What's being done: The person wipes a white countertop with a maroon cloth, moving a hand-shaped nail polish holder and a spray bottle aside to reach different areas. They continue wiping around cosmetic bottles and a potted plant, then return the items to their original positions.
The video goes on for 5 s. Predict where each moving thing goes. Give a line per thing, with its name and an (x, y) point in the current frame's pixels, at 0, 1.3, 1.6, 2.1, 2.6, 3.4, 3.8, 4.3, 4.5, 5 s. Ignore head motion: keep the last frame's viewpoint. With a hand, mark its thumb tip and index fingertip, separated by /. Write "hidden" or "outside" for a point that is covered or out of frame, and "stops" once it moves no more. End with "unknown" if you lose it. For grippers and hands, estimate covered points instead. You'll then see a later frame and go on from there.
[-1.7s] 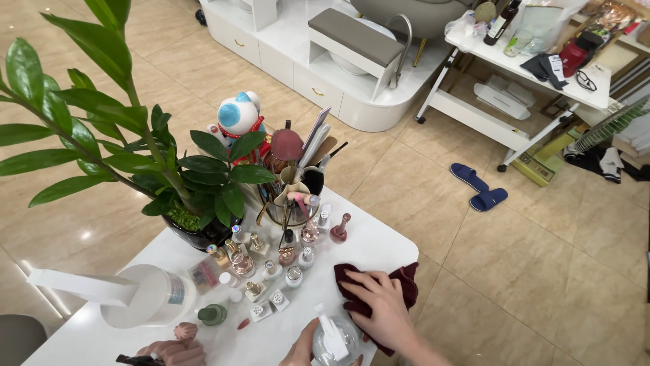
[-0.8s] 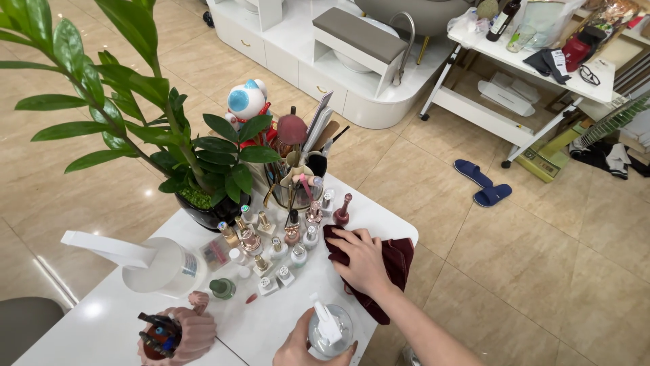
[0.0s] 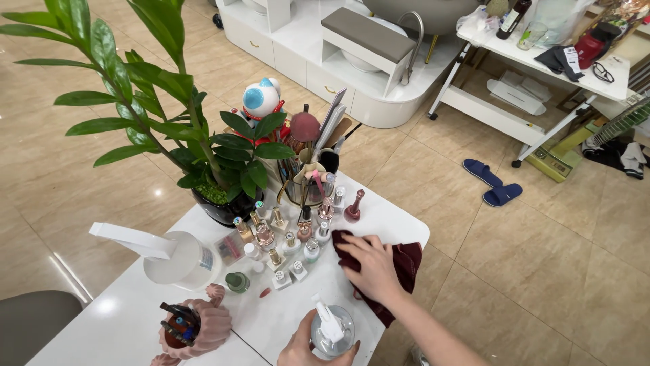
maroon cloth: (380, 270) (387, 269) (374, 282) (371, 285) (375, 272) (385, 263) (398, 247) (389, 277) (394, 247) (389, 294)
clear pump bottle with blue label: (332, 330) (327, 334) (323, 333) (325, 334) (324, 333) (329, 330) (330, 329) (327, 324) (327, 326) (317, 336)
left hand: (357, 346)/(316, 311) (352, 348)/(313, 314) (350, 348)/(310, 315) (349, 351)/(310, 316) (348, 348)/(310, 314) (353, 343)/(315, 309) (353, 341)/(315, 308) (350, 336)/(314, 305) (352, 337)/(314, 305) (344, 353)/(301, 317)
right hand: (343, 268)/(336, 247) (391, 253)/(396, 224) (376, 268)/(378, 243) (343, 308)/(355, 262) (353, 276)/(359, 247) (371, 269)/(373, 241) (383, 242)/(389, 220) (376, 280)/(374, 251) (378, 241)/(382, 217) (369, 292)/(367, 263)

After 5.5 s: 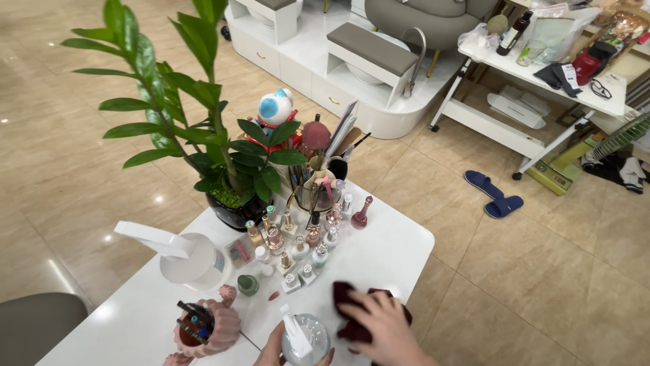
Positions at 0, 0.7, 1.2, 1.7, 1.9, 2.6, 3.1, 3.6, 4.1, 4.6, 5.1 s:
maroon cloth: (366, 313) (371, 314) (379, 294) (415, 248) (415, 245) (410, 255) (409, 256) (404, 260) stops
clear pump bottle with blue label: (305, 339) (309, 339) (318, 330) (349, 304) (356, 292) (353, 267) (359, 259) stops
pink ribbed holder with nail tools: (207, 327) (207, 327) (207, 327) (207, 327) (207, 327) (207, 327) (207, 327) (207, 327) (207, 327) (206, 317) (256, 327)
left hand: (333, 352)/(295, 318) (338, 354)/(303, 319) (349, 345)/(306, 314) (377, 316)/(336, 285) (381, 299)/(346, 272) (378, 274)/(340, 249) (389, 276)/(333, 242) (320, 329)/(303, 307) (232, 341)/(135, 350) (216, 319)/(184, 329) (279, 344)/(232, 324)
right hand: (352, 340)/(342, 304) (355, 338)/(345, 302) (359, 318)/(351, 284) (396, 243)/(398, 220) (396, 239)/(397, 215) (395, 262)/(391, 236) (393, 263)/(390, 237) stops

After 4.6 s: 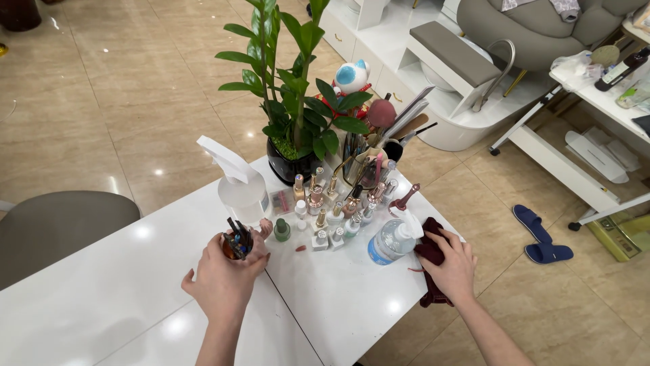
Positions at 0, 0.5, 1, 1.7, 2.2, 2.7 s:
maroon cloth: (437, 260) (436, 261) (438, 261) (440, 253) (442, 260) (455, 288)
pink ribbed holder with nail tools: (244, 247) (281, 272) (346, 284) (348, 283) (348, 279) (354, 269)
left hand: (261, 245)/(231, 245) (305, 286)/(270, 256) (363, 295)/(337, 259) (369, 298)/(341, 253) (370, 277)/(336, 249) (385, 280)/(388, 271)
right hand: (419, 256)/(426, 234) (421, 257)/(426, 233) (424, 259)/(428, 235) (421, 242)/(428, 222) (426, 254)/(433, 230) (445, 280)/(453, 256)

